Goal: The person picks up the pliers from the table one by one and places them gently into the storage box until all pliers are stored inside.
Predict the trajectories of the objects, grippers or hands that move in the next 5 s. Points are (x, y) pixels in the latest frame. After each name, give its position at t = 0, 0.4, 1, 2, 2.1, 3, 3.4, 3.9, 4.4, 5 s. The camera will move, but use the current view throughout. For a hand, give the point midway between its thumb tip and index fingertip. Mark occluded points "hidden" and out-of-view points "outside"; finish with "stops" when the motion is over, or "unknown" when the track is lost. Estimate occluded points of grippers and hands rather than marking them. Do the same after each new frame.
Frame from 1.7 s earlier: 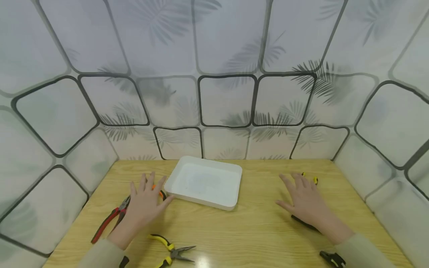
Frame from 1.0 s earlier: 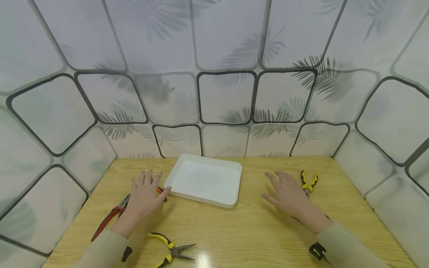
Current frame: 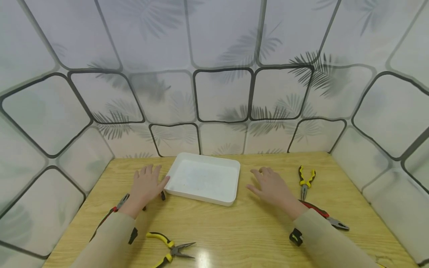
white rectangular plastic tray: (202, 179) (202, 179) (202, 179) (205, 179) (205, 179) (211, 183) (214, 184) (219, 187) (222, 189) (224, 193)
left hand: (164, 171) (166, 172) (169, 173) (169, 175) (170, 175) (173, 184) (175, 188) (178, 194) (180, 198) (183, 200)
right hand: (249, 178) (243, 180) (238, 180) (240, 179) (241, 179) (247, 180) (250, 179) (255, 181) (258, 183) (261, 186)

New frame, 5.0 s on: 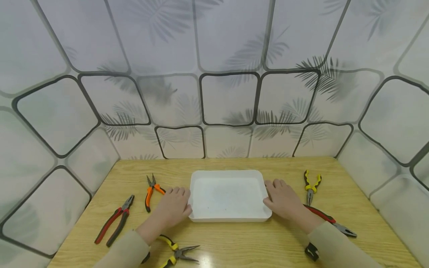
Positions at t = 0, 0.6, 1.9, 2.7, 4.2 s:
left hand: (187, 202) (187, 203) (179, 196) (169, 189) (158, 185)

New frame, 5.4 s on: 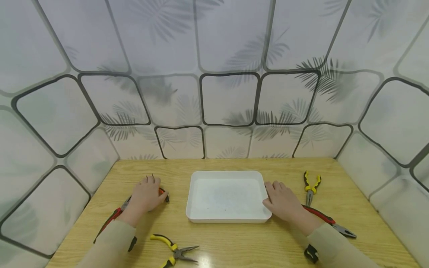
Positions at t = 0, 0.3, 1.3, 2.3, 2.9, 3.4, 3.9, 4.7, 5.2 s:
orange-handled needle-nose pliers: (156, 188) (155, 187) (158, 184) (156, 187) (156, 187) (157, 186) (160, 186) (168, 184) (175, 185)
left hand: (163, 185) (164, 186) (160, 189) (154, 193) (156, 188) (157, 188) (160, 187) (166, 186) (174, 187)

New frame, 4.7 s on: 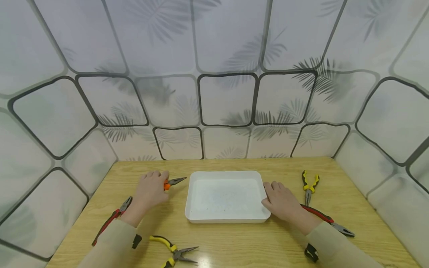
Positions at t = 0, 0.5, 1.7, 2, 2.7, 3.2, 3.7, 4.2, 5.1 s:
orange-handled needle-nose pliers: (167, 185) (174, 186) (193, 192) (197, 193) (206, 196) (209, 199) (214, 200) (216, 204) (217, 207)
left hand: (165, 187) (173, 188) (190, 193) (193, 195) (202, 197) (206, 200) (211, 201) (215, 205) (218, 206)

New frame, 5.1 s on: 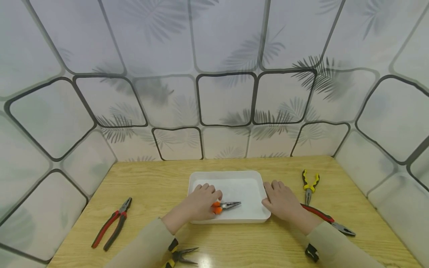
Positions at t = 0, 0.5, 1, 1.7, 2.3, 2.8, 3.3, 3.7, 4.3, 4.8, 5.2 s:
left hand: (218, 206) (216, 203) (216, 204) (213, 204) (207, 203) (202, 203) (198, 203) (195, 203) (190, 201) (183, 198) (178, 197)

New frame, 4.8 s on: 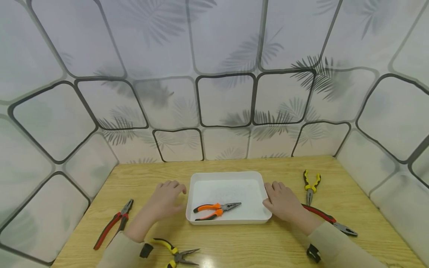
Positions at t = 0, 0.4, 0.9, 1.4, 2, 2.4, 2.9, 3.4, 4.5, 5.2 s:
left hand: (184, 199) (179, 198) (175, 197) (170, 197) (164, 199) (160, 200) (153, 204) (146, 206) (128, 214) (124, 217)

